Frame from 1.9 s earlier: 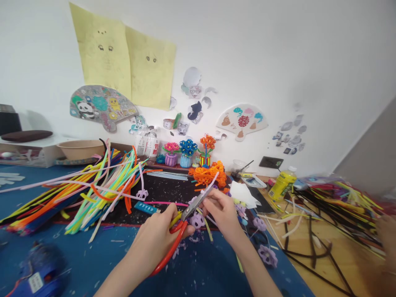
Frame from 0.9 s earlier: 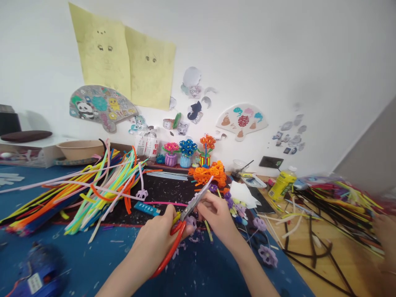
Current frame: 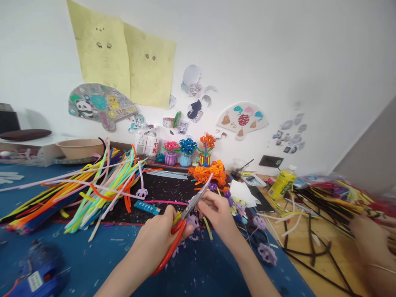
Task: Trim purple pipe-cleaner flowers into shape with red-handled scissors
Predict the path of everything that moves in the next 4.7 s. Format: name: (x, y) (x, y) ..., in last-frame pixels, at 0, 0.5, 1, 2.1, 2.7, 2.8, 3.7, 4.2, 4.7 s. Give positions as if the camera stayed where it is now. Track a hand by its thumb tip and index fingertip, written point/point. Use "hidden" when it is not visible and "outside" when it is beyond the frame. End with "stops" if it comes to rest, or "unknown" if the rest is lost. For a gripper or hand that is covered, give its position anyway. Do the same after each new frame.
red-handled scissors: (184, 216) (183, 216) (184, 216) (183, 216) (173, 202) (171, 200) (171, 199) (174, 202) (164, 198)
light purple pipe-cleaner flower: (194, 222) (191, 224) (191, 223) (191, 222) (205, 207) (209, 204) (193, 230) (192, 247) (187, 228)
left hand: (184, 225)/(174, 228) (186, 224)/(175, 228) (184, 225)/(174, 227) (186, 226)/(174, 226) (175, 211)/(162, 211) (172, 208)/(158, 205) (181, 206)/(172, 208) (186, 214)/(177, 209) (179, 205)/(168, 202)
right hand: (197, 201)/(196, 207) (193, 204)/(190, 211) (194, 204)/(189, 209) (192, 210)/(187, 213) (214, 190)/(214, 195) (218, 188)/(218, 192) (194, 206)/(197, 212) (187, 224)/(187, 228) (178, 229)/(173, 217)

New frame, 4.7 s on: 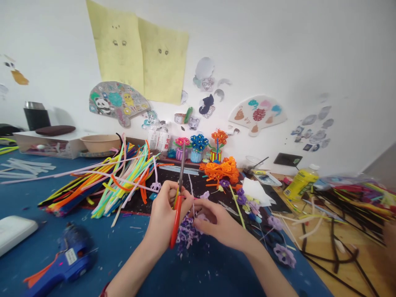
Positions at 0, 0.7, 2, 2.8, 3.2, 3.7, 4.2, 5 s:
red-handled scissors: (179, 191) (164, 182) (171, 182) (182, 188) (186, 192) (186, 191) (182, 191) (195, 203)
light purple pipe-cleaner flower: (202, 221) (206, 205) (202, 234) (202, 235) (201, 234) (197, 234) (198, 228) (217, 191)
left hand: (194, 199)/(183, 195) (186, 186)/(174, 189) (193, 194)/(184, 207) (203, 204)/(194, 204) (205, 211)/(194, 202) (206, 209)/(195, 201) (201, 203)/(191, 198) (199, 211)/(183, 211)
right hand: (193, 221)/(187, 210) (205, 207)/(196, 201) (207, 211)/(189, 221) (200, 223)/(201, 226) (197, 223)/(200, 224) (196, 223)/(197, 223) (198, 236)/(190, 221) (213, 196)/(215, 187)

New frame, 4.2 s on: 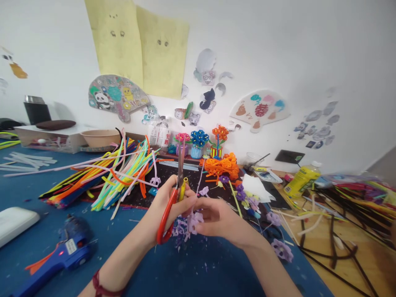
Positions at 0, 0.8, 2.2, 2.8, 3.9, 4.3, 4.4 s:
red-handled scissors: (179, 185) (193, 197) (164, 177) (166, 178) (166, 177) (164, 176) (162, 176)
light purple pipe-cleaner flower: (196, 221) (215, 186) (198, 212) (207, 212) (210, 215) (214, 217) (215, 218)
left hand: (199, 197)/(188, 192) (197, 205)/(181, 205) (185, 181)/(182, 184) (188, 186)/(181, 192) (189, 187)/(178, 193) (187, 184)/(175, 189) (187, 183)/(175, 190)
right hand: (195, 230)/(188, 215) (211, 191)/(213, 181) (201, 207)/(198, 207) (206, 204)/(199, 207) (206, 207)/(193, 208) (211, 207)/(196, 213) (212, 207)/(197, 214)

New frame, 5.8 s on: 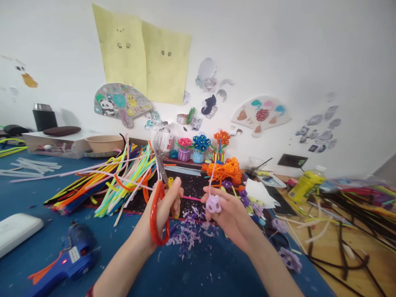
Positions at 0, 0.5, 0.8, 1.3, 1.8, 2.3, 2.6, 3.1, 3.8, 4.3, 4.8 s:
red-handled scissors: (165, 179) (194, 201) (195, 203) (195, 204) (196, 204) (196, 204) (196, 205) (196, 212) (197, 213) (196, 210) (196, 209)
light purple pipe-cleaner flower: (213, 204) (216, 192) (218, 194) (218, 194) (218, 195) (216, 197) (216, 197) (218, 210) (221, 208) (220, 204) (220, 202)
left hand: (180, 179)/(180, 195) (196, 210)/(183, 209) (196, 213)/(183, 209) (198, 215)/(183, 210) (194, 214)/(183, 210) (195, 215)/(185, 210) (196, 216)/(185, 211) (198, 223)/(185, 217) (198, 223)/(185, 217) (196, 221)/(185, 213) (196, 219)/(185, 214)
right hand: (219, 201)/(206, 192) (221, 196)/(221, 187) (221, 196)/(220, 187) (221, 195)/(222, 190) (221, 195)/(223, 191) (218, 199)/(218, 192) (219, 199)/(218, 192) (241, 181)/(237, 181) (246, 181)/(241, 185) (246, 182)/(244, 184) (248, 182)/(246, 185)

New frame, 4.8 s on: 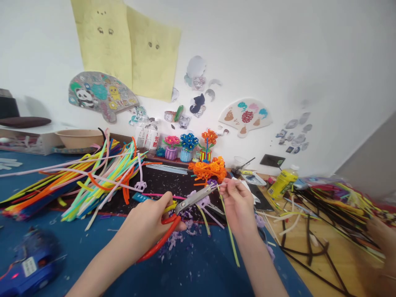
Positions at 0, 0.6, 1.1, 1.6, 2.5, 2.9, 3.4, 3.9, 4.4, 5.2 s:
red-handled scissors: (178, 210) (179, 211) (179, 210) (179, 208) (180, 211) (181, 211) (180, 212) (181, 212) (170, 196) (201, 222)
light purple pipe-cleaner flower: (202, 201) (203, 202) (205, 201) (203, 201) (204, 206) (205, 206) (205, 207) (202, 203) (199, 202) (194, 195)
left hand: (178, 219)/(166, 215) (180, 223)/(165, 217) (181, 222)/(165, 216) (179, 219)/(168, 212) (182, 223)/(167, 215) (182, 223)/(167, 216) (183, 225)/(167, 216) (183, 222)/(167, 217) (173, 204)/(161, 204) (201, 228)/(189, 230)

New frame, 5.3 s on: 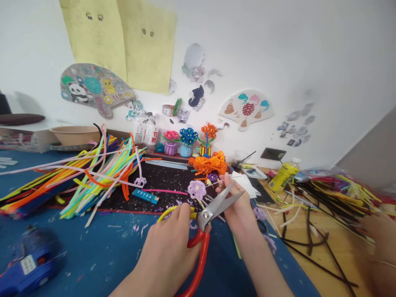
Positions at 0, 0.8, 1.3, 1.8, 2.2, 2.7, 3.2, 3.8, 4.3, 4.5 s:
red-handled scissors: (204, 218) (191, 205) (190, 205) (190, 205) (190, 205) (193, 213) (183, 196) (174, 187) (157, 181) (159, 179)
light purple pipe-cleaner flower: (197, 190) (196, 184) (196, 183) (197, 184) (198, 183) (193, 197) (184, 231) (179, 224) (181, 211) (180, 217)
left hand: (199, 225)/(190, 227) (182, 214)/(178, 209) (180, 216)/(178, 212) (180, 216)/(179, 212) (180, 215)/(177, 213) (205, 221)/(188, 227) (193, 213)/(181, 211) (185, 204)/(172, 202) (179, 190)/(164, 193) (179, 192)/(166, 198)
right hand: (224, 175)/(221, 180) (231, 174)/(227, 176) (231, 173)/(227, 175) (232, 172)/(227, 176) (235, 171)/(230, 177) (218, 176)/(216, 185) (199, 190)/(197, 202) (180, 216)/(172, 202) (178, 221)/(175, 207) (179, 225)/(174, 212)

